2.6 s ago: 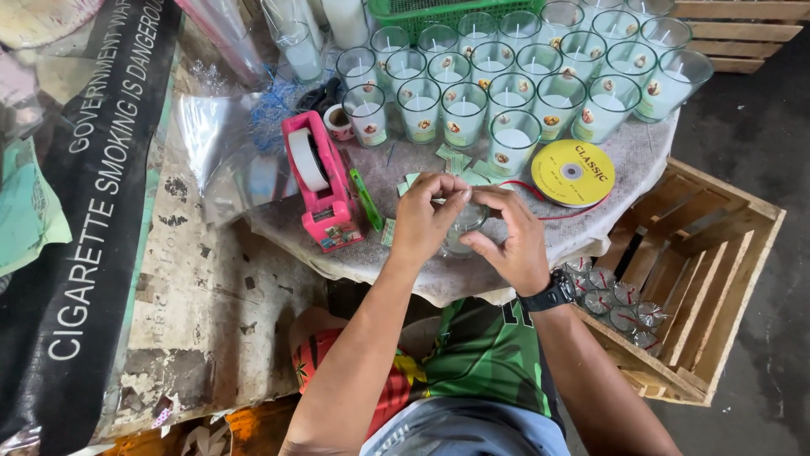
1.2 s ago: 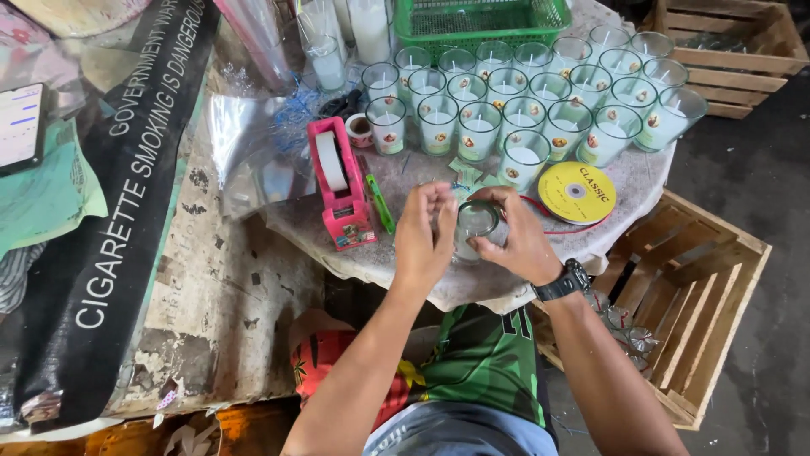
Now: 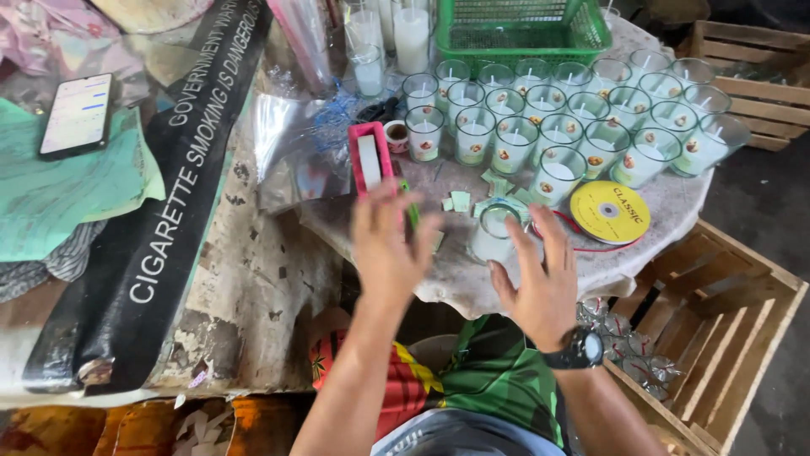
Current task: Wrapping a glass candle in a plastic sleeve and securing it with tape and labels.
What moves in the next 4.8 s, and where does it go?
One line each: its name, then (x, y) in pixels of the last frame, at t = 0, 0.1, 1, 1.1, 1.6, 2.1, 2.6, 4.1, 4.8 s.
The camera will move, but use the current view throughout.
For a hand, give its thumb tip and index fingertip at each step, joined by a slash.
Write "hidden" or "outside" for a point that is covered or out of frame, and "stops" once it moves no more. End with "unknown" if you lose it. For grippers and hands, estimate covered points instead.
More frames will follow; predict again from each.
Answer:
left hand: (439, 215)/(417, 194) (377, 191)/(361, 190) (382, 227)/(388, 231) (384, 230)/(389, 232) (360, 238)/(359, 239) (489, 229)/(499, 234) (501, 223)/(509, 226) (499, 209)/(491, 204) (516, 278)/(505, 232)
right hand: (486, 261)/(499, 222) (459, 284)/(456, 252) (376, 302)/(380, 255) (377, 301)/(381, 256) (397, 300)/(389, 263) (496, 253)/(510, 213) (497, 238)/(507, 215) (494, 239)/(507, 200) (494, 243)/(493, 200)

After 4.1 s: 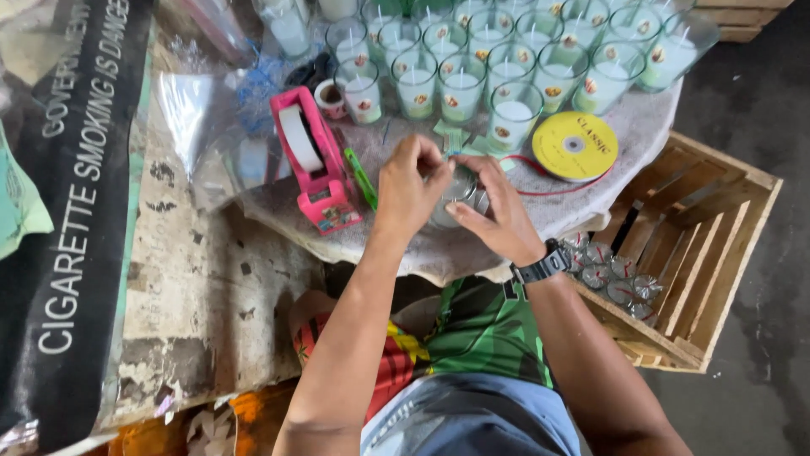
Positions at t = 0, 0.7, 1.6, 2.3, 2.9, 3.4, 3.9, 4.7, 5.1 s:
left hand: (451, 167)/(442, 163) (473, 247)/(455, 197) (284, 198)/(274, 188) (315, 203)/(320, 201) (362, 212)/(365, 210) (450, 163)/(441, 163) (454, 157)/(448, 153) (423, 143)/(427, 142) (455, 212)/(439, 162)
right hand: (447, 204)/(456, 156) (448, 208)/(440, 160) (448, 201)/(461, 139) (354, 281)/(330, 233) (434, 235)/(433, 206) (472, 166)/(476, 133) (451, 179)/(460, 133) (457, 175)/(454, 158) (456, 173)/(444, 151)

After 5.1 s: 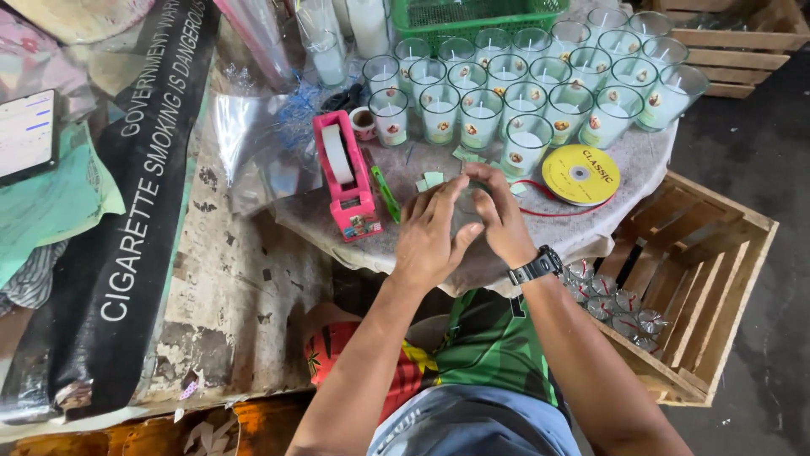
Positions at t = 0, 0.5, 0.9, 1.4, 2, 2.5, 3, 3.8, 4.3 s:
glass candle in clear plastic sleeve: (468, 213) (472, 215) (462, 205) (486, 214) (543, 233) (419, 45) (369, 12) (380, 35) hidden
white glass candle with sticker: (381, 75) (381, 75) (381, 75) (381, 75) (381, 75) (381, 75) (381, 75) (394, 49) (406, 25)
left hand: (476, 221)/(464, 177) (497, 235)/(464, 188) (469, 223)/(439, 179) (456, 233)/(431, 199) (543, 279)/(491, 174) (428, 70)/outside (387, 27)/outside (410, 72)/(388, 27) (419, 38)/outside
right hand: (477, 190)/(466, 170) (486, 190)/(464, 178) (471, 193)/(465, 180) (504, 209)/(511, 176) (582, 203)/(542, 192) (520, 197)/(501, 179) (461, 248)/(455, 229) (459, 229)/(461, 210) (470, 220)/(490, 178)

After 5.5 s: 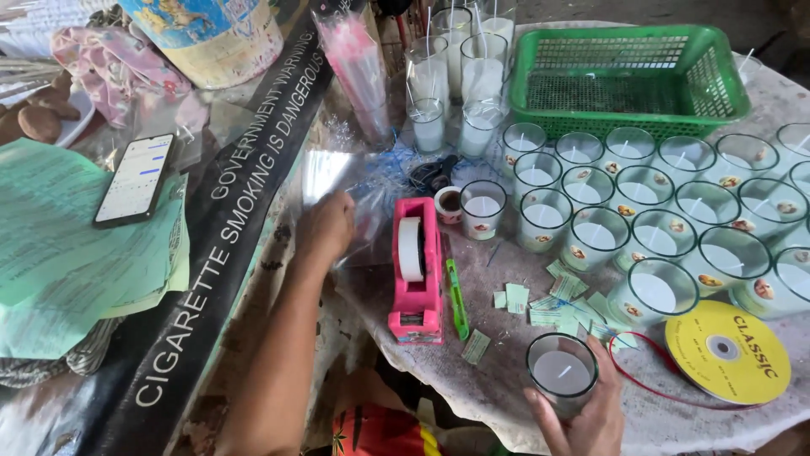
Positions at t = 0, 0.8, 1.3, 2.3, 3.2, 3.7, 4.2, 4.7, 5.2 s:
clear plastic sheet: (344, 203) (396, 204) outside outside outside outside outside outside outside
second clear plastic sheet: hidden hidden hidden (402, 204) (342, 185) hidden hidden hidden hidden
left hand: (348, 212)/(354, 216) (400, 133)/(407, 144) outside (323, 144)/(311, 140) (369, 141)/(360, 126) outside outside/(481, 430) outside outside
right hand: (529, 394)/(594, 343) (553, 410)/(636, 357) (621, 445)/(626, 421) outside/(695, 435) outside outside outside outside outside

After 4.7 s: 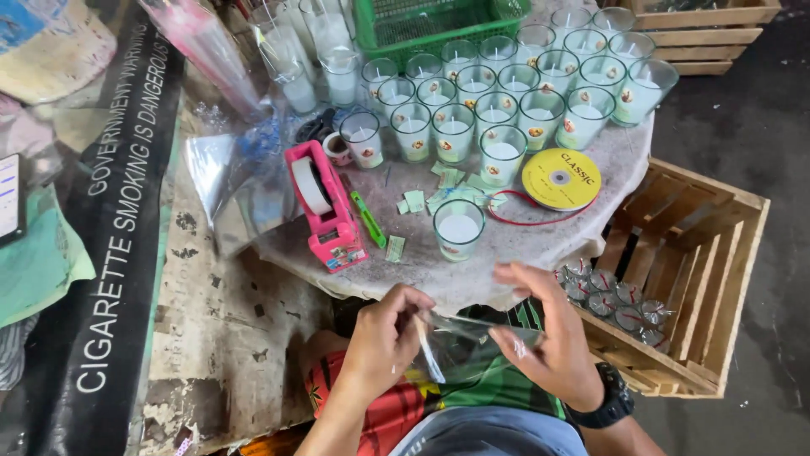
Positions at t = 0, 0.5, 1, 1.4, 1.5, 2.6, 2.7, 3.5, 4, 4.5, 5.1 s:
white glass candle with sticker: (458, 229) (458, 229) (458, 229) (458, 229) (458, 229) (458, 229) (458, 229) (487, 293) (482, 309) (480, 318) (466, 322)
clear plastic sheet: (466, 345) (450, 327) (460, 329) (434, 334) (435, 331) (429, 339) (433, 351) (419, 297) (428, 297) (434, 324) (457, 302)
left hand: (422, 316)/(428, 310) (447, 324)/(431, 312) (399, 332)/(397, 320) (340, 303)/(349, 304) (325, 302)/(334, 301) (381, 325)/(388, 324) (375, 335)/(387, 325) (374, 267)/(383, 259) (342, 269)/(336, 239) (316, 266)/(280, 245) (479, 351)/(471, 308)
right hand: (492, 325)/(509, 266) (473, 345)/(471, 297) (552, 281)/(526, 261) (526, 271)/(513, 263) (514, 273)/(502, 269) (470, 308)/(466, 288) (476, 274)/(492, 228) (494, 292)/(480, 253) (561, 305)/(473, 277) (495, 328)/(479, 273) (489, 341)/(475, 281)

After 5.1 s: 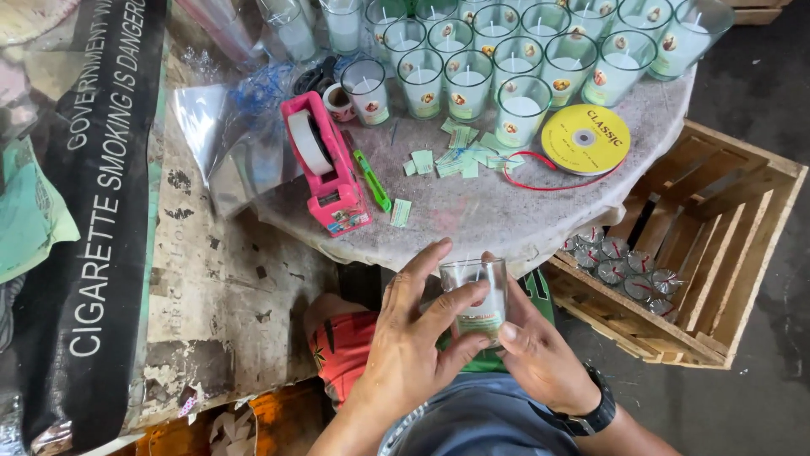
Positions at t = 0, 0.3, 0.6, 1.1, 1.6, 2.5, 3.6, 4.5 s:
white glass candle with sticker: (476, 300) (475, 298) (479, 299) (474, 297) (475, 298) (459, 312) (455, 343) (488, 314)
clear plastic sheet: (466, 279) (465, 275) (471, 274) (461, 283) (458, 287) (428, 301) hidden (440, 295)
left hand: (489, 331)/(482, 286) (486, 331)/(480, 287) (488, 339)/(482, 289) (305, 200)/(295, 197) (306, 187)/(311, 188) (310, 229)/(312, 228) (471, 347)/(460, 332) (368, 317)/(402, 320)
right hand: (501, 323)/(486, 254) (492, 331)/(480, 250) (494, 339)/(486, 251) (489, 321)/(484, 244) (491, 323)/(485, 247) (472, 338)/(465, 254) (456, 369)/(442, 284) (519, 338)/(488, 256)

